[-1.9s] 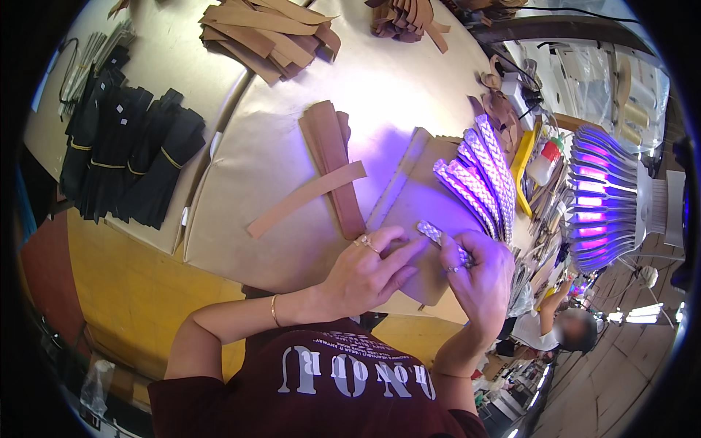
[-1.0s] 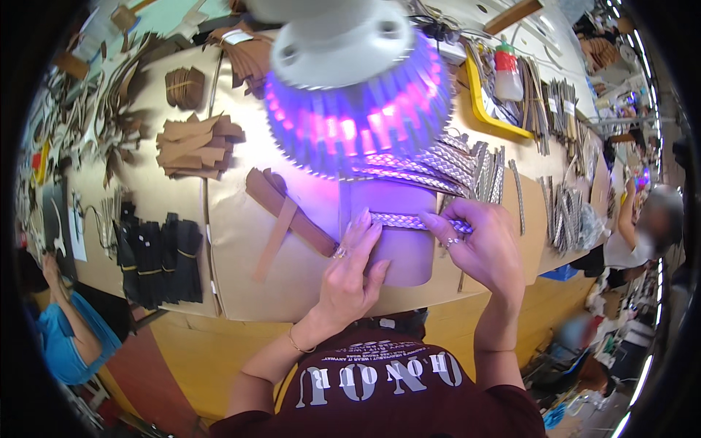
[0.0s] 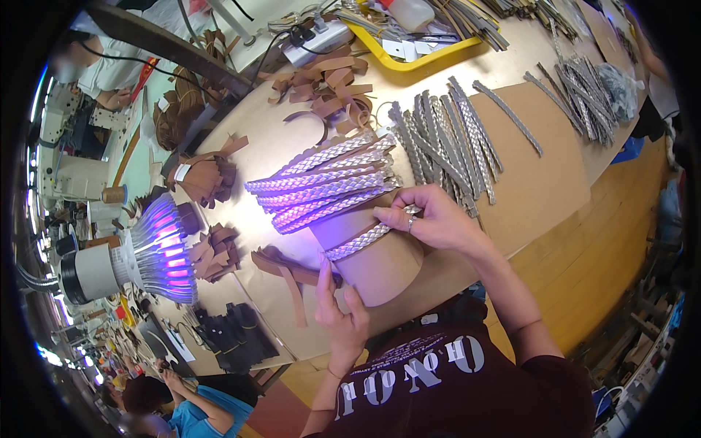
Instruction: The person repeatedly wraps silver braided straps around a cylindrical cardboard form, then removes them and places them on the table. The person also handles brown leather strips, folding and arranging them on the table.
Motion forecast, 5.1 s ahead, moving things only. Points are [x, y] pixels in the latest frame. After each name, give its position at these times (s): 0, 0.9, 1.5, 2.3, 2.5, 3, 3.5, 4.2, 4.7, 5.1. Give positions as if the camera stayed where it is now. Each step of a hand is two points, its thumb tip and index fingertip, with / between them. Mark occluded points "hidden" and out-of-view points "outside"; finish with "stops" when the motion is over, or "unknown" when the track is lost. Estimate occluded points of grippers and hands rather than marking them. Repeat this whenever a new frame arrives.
silver braided strap: [368, 237] [366, 242] [380, 232] [323, 177] [326, 175] hidden hidden hidden hidden hidden
brown leather strip: [365, 232] [364, 237] [381, 239] [333, 175] hidden hidden hidden hidden hidden hidden
brown leather strip: [295, 296] [295, 296] [295, 296] [295, 296] [295, 296] [280, 281] [342, 250] [359, 240] stops
silver braided strap: hidden hidden hidden hidden hidden hidden [475, 127] [475, 127] [475, 139] [490, 130]
left hand: [346, 285]/[322, 260] [341, 290]/[321, 263] [347, 282]/[330, 255] [363, 223]/[304, 189] [352, 216]/[294, 191] [286, 271]/[282, 274] [290, 258]/[286, 251] [325, 262]/[307, 248] [307, 275]/[294, 261] [349, 284]/[345, 279]
right hand: [376, 217]/[392, 226] [382, 212]/[392, 205] [431, 182]/[411, 189] [375, 132]/[377, 118] [400, 137]/[406, 122] [381, 228]/[386, 210] [404, 269]/[379, 219] [437, 197]/[436, 174] [489, 140]/[494, 138] [513, 134]/[514, 131]

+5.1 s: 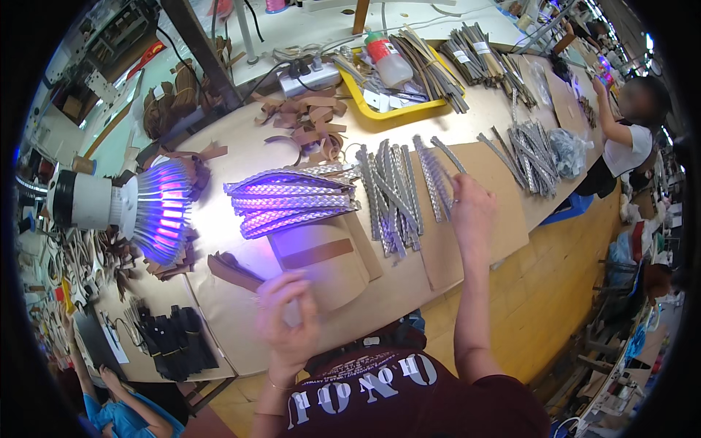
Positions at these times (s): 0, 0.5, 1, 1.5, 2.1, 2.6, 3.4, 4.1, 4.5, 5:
silver braided strap: [440, 177] [450, 158] [456, 199] [490, 185] [307, 205] [286, 228] [318, 254] [313, 253] [313, 253] [320, 252]
left hand: [303, 291]/[301, 285] [376, 280]/[369, 246] [444, 214]/[430, 204] [456, 207]/[420, 165] [247, 222]/[218, 203] [226, 241]/[216, 221] [313, 283]/[300, 266] [328, 285]/[310, 265] stops
right hand: [459, 183]/[461, 181] [476, 173]/[477, 166] [507, 231]/[514, 222] [525, 221]/[531, 205] [427, 213]/[413, 191] outside [324, 250]/[339, 250] [314, 251]/[331, 254] [313, 251]/[329, 252] [318, 251]/[337, 248]

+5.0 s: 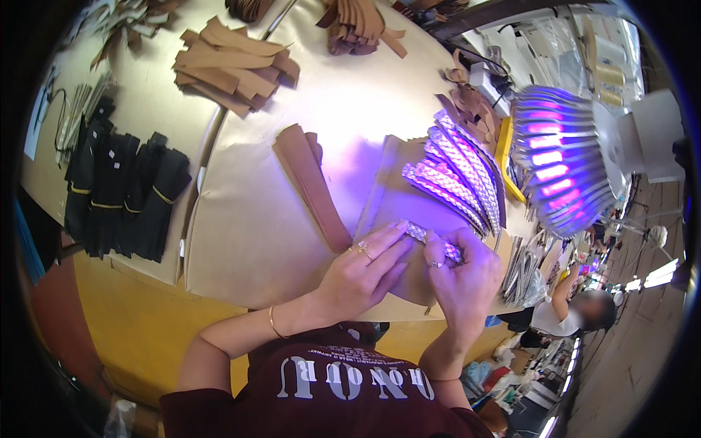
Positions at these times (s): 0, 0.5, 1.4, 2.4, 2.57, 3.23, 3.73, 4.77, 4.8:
brown leather strip: [432, 246] [435, 249] [422, 238] [405, 226] [415, 229] [488, 195] hidden hidden hidden
silver braided strap: [435, 242] [438, 245] [403, 236] [385, 224] [396, 227] [485, 187] [482, 189] hidden hidden
left hand: [400, 264]/[407, 236] [392, 255]/[399, 234] [363, 245]/[372, 221] [353, 234]/[362, 215] [367, 234]/[381, 218] [458, 229]/[491, 179] [431, 190]/[442, 147] [306, 242]/[305, 236] [308, 264]/[308, 258]
right hand: [432, 239]/[445, 249] [458, 250]/[474, 257] [438, 244]/[433, 254] [417, 231]/[415, 228] [424, 237]/[420, 237] [512, 216]/[513, 216] [505, 238]/[509, 241] [336, 279]/[349, 252] [330, 276]/[342, 246]

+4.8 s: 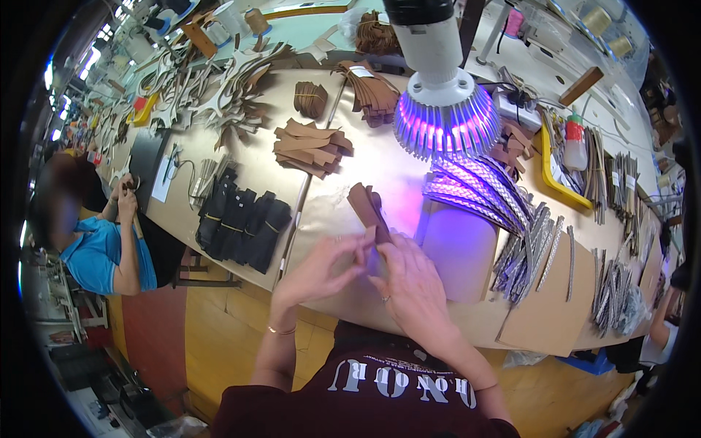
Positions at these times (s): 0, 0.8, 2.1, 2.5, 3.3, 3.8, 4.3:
stack of brown leather strips: [372, 219] [369, 205] [371, 222] [386, 226] [378, 218] stops
brown leather strip: hidden hidden hidden [340, 293] [475, 283] [479, 292] [480, 281]
left hand: [366, 267]/[365, 261] [352, 200]/[348, 181] [362, 230]/[373, 210] [371, 210]/[370, 199] [463, 285]/[465, 278] [470, 290]/[473, 292] [472, 278]/[478, 279]
right hand: [381, 276]/[386, 249] [372, 234]/[383, 212] [373, 240]/[376, 234] [365, 299]/[363, 294] [486, 301]/[508, 287] [476, 297]/[492, 277] [475, 294]/[487, 281]

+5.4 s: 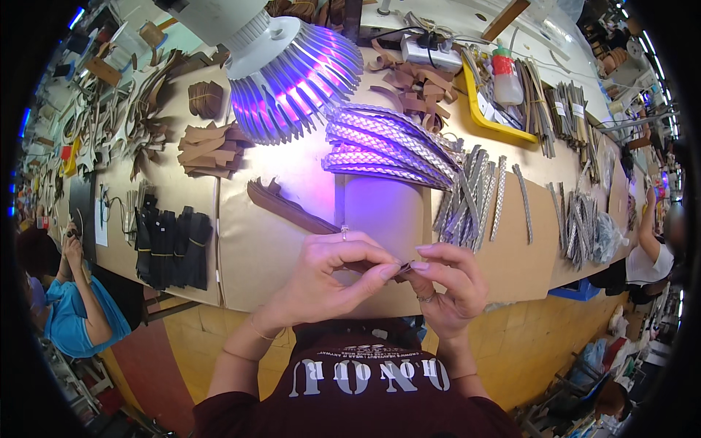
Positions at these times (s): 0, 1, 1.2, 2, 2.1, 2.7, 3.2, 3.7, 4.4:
brown leather strip: hidden hidden hidden [401, 275] [413, 276] [384, 264] [336, 266] [265, 250] [265, 250]
brown leather strip: [402, 270] [395, 278] [387, 283] [412, 283] [417, 288] [375, 274] [426, 259] [406, 239] [389, 222]
left hand: [389, 270]/[392, 263] [379, 273]/[383, 274] [379, 276]/[381, 277] [377, 270]/[383, 264] [401, 270]/[409, 270] [373, 266]/[379, 261] [303, 247]/[305, 250] [264, 239]/[251, 214] [343, 216]/[342, 210]
right hand: [406, 272]/[412, 263] [399, 285]/[400, 277] [393, 291]/[398, 285] [417, 281]/[424, 266] [418, 281]/[422, 269] [405, 285]/[395, 270] [466, 325]/[464, 321] [416, 249]/[413, 228] [439, 219]/[447, 208]

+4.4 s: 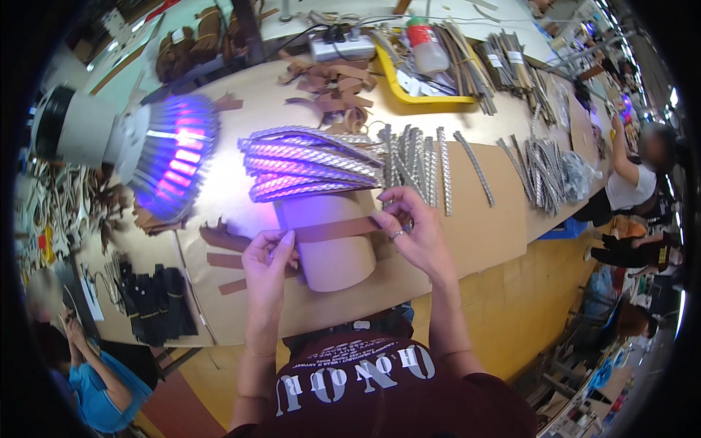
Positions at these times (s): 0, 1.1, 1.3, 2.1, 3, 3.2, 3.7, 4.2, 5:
silver braided strap: [446, 170] [371, 224] [376, 225] [376, 280] [286, 233] [282, 230] [289, 223] [266, 222] [344, 271]
left hand: [290, 236]/[289, 230] [286, 226]/[261, 195] [277, 222]/[265, 204] [280, 254]/[279, 243] [259, 290]/[247, 255] [264, 260]/[269, 232] [276, 260]/[282, 236] [255, 254]/[253, 269] [311, 291]/[323, 287]
right hand: [383, 213]/[389, 200] [336, 245]/[341, 236] [335, 246]/[338, 235] [461, 250]/[482, 178] [259, 220]/[256, 191] [246, 223]/[247, 205] [253, 218]/[249, 201] [217, 238]/[229, 198] [328, 282]/[328, 246]

